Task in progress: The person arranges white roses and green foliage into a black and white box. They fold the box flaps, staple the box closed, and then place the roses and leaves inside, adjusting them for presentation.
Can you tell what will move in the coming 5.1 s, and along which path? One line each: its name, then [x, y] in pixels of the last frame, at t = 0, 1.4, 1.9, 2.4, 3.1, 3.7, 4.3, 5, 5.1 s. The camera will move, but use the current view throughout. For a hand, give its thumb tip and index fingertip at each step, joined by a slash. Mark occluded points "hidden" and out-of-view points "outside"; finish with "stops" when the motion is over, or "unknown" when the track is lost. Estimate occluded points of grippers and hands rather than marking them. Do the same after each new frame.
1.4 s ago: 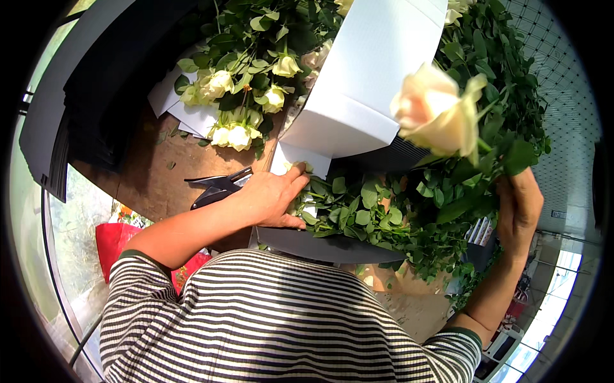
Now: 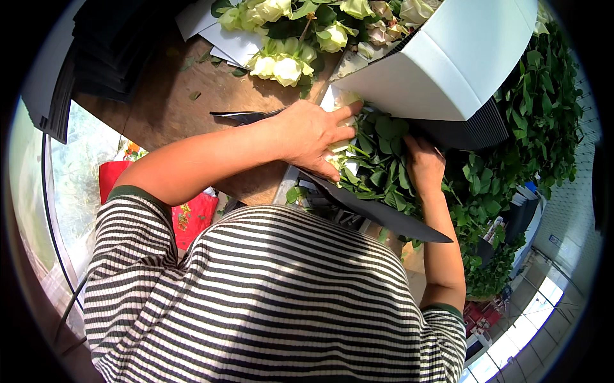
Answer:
white folded cardboard strip: [432, 67] [388, 250] [376, 243] [372, 244] [376, 231] [383, 229] [389, 242] stops
pair of cream roses: hidden [531, 28] [530, 42] hidden [446, 149] [361, 134] [363, 139] [350, 167] [355, 167]
left hand: [334, 175]/[344, 132] [340, 177]/[343, 173] [329, 178]/[339, 171] [331, 173]/[337, 170] [333, 177]/[343, 168] [325, 183]/[322, 187] [335, 183]/[335, 173] [335, 173]/[346, 149] [343, 177]/[358, 143]
right hand: [416, 148]/[410, 135] [373, 202]/[370, 197] [540, 103]/[544, 98] unknown

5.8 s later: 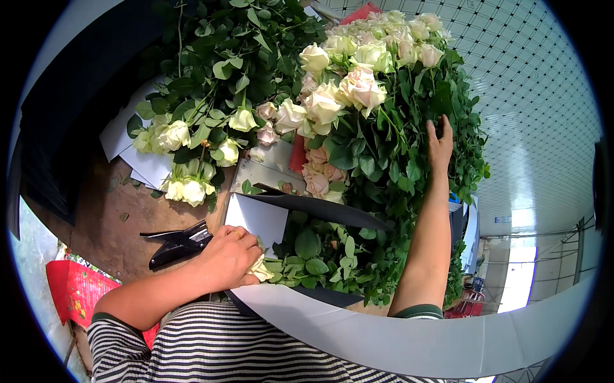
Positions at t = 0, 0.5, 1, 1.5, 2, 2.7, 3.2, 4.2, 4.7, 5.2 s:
small bunch of pale pink roses: [430, 67] [510, 86] [466, 121] [282, 222] [284, 225] [269, 222] [269, 218] [284, 215] [265, 216] [267, 217]
right hand: [422, 124]/[435, 115] [497, 140]/[502, 131] [486, 175]/[490, 156] [362, 250]/[342, 228] [332, 245]/[334, 223] [289, 240]/[278, 232] [292, 229]/[291, 223] [310, 214]/[306, 207] [291, 212]/[278, 203] [330, 253]/[320, 228]

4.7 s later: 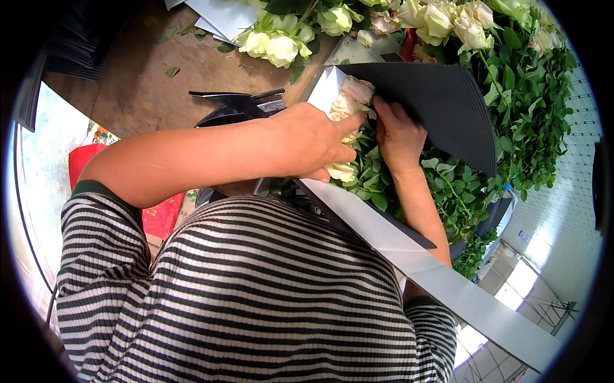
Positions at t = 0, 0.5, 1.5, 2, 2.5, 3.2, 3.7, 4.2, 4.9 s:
white folded cardboard strip: [374, 230] [374, 230] [424, 122] [463, 107] [447, 76] [451, 76] [447, 87] stops
pale pink rose: hidden hidden hidden hidden [511, 225] [477, 206] [342, 177] [349, 189] [341, 184]
bunch of cream and pink roses: hidden hidden hidden hidden hidden hidden hidden [444, 40] [574, 134]
left hand: [321, 177]/[335, 154] [317, 177]/[338, 149] [359, 185]/[385, 140] [390, 158]/[400, 103] [401, 135]/[392, 95] [408, 134]/[395, 94] [376, 174]/[351, 157] [332, 196]/[335, 178] [328, 194]/[333, 176]
right hand: [383, 113]/[375, 97] [426, 176]/[429, 141] [464, 146]/[464, 132] unknown

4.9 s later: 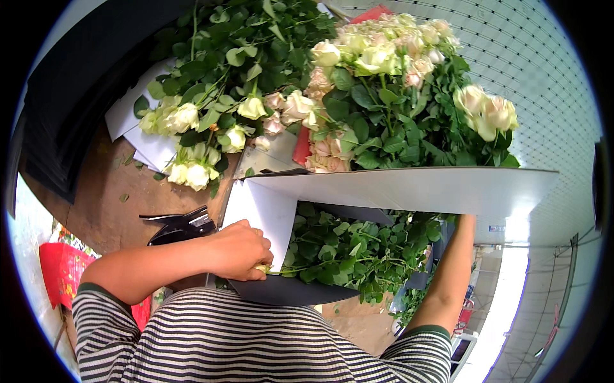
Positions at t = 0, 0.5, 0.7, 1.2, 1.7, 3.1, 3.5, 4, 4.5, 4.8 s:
bunch of cream and pink roses: [486, 124] [563, 203] [546, 203] [299, 211] [279, 223] [274, 231] [272, 236] [270, 242] stops
cream rose: hidden hidden hidden hidden hidden hidden hidden hidden [420, 203] [452, 255]
left hand: [262, 280]/[263, 265] [256, 274]/[258, 258] [256, 273]/[258, 259] [262, 276]/[263, 259] [256, 275]/[261, 262] [254, 272]/[269, 245] [250, 276]/[264, 250] [244, 272]/[263, 232] stops
right hand: [476, 171]/[480, 166] [524, 213]/[532, 207] [522, 225]/[525, 222] [371, 240]/[367, 224] [315, 249]/[310, 236] [282, 240]/[276, 231] [288, 218]/[285, 207] [336, 234]/[330, 225] [422, 231]/[423, 219] [453, 257]/[462, 243]

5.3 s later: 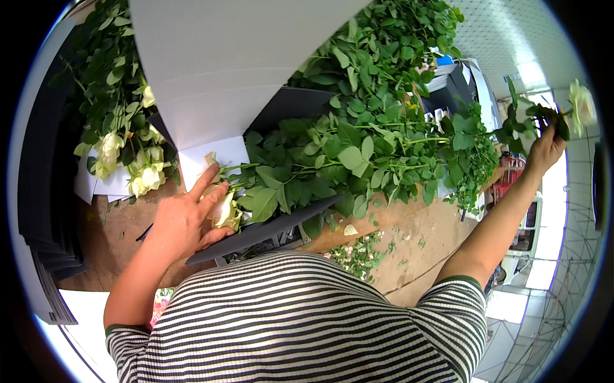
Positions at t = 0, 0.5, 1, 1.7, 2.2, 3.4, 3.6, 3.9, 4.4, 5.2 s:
white folded cardboard strip: [225, 81] [225, 81] [225, 81] [226, 105] [221, 199] [237, 190] [230, 194] [233, 194] [236, 192] [239, 195]
cream rose: [561, 115] [525, 158] [231, 143] [209, 154] hidden hidden hidden hidden hidden hidden
yellowish white rose with side buds: hidden hidden hidden hidden hidden hidden [545, 65] hidden [465, 11] [155, 122]
left hand: [226, 232]/[220, 186] [227, 229]/[223, 185] [239, 229]/[231, 187] [239, 230]/[232, 186] [184, 205]/[181, 188] [257, 228]/[249, 219] [260, 227]/[249, 217] [246, 230]/[240, 216] [252, 229]/[245, 215] [263, 230]/[250, 218]
right hand: [553, 120]/[555, 111] [515, 137]/[513, 116] [281, 138]/[254, 131] [361, 51]/[355, 40] [283, 222]/[259, 223] [500, 22]/[497, 16] unknown

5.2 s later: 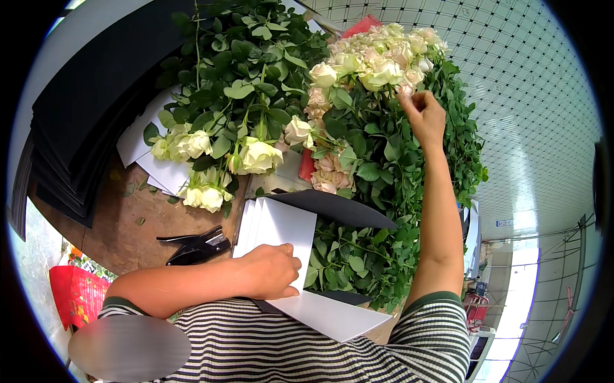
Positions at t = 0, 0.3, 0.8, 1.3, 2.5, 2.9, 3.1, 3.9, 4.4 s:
white rose: [384, 77] [409, 89] [517, 109] [476, 160] [295, 287] [299, 286] [298, 287] [299, 285] [303, 287]
leafy bunch of white roses: hidden hidden hidden hidden hidden [328, 99] [336, 99] [520, 159] [309, 243]
left hand: [293, 294]/[282, 279] [288, 292]/[280, 277] [289, 291]/[280, 277] [284, 290]/[277, 278] [302, 280]/[293, 268] [287, 291]/[285, 275] [289, 291]/[284, 277] [288, 287]/[285, 272] [287, 291]/[285, 278]
right hand: [394, 101]/[410, 94] [401, 152]/[415, 131] [493, 160]/[497, 154] [481, 217]/[484, 208] [371, 288]/[350, 276] [397, 197]/[410, 174] [375, 177]/[390, 149] [512, 248]/[520, 234] [382, 262]/[367, 239]

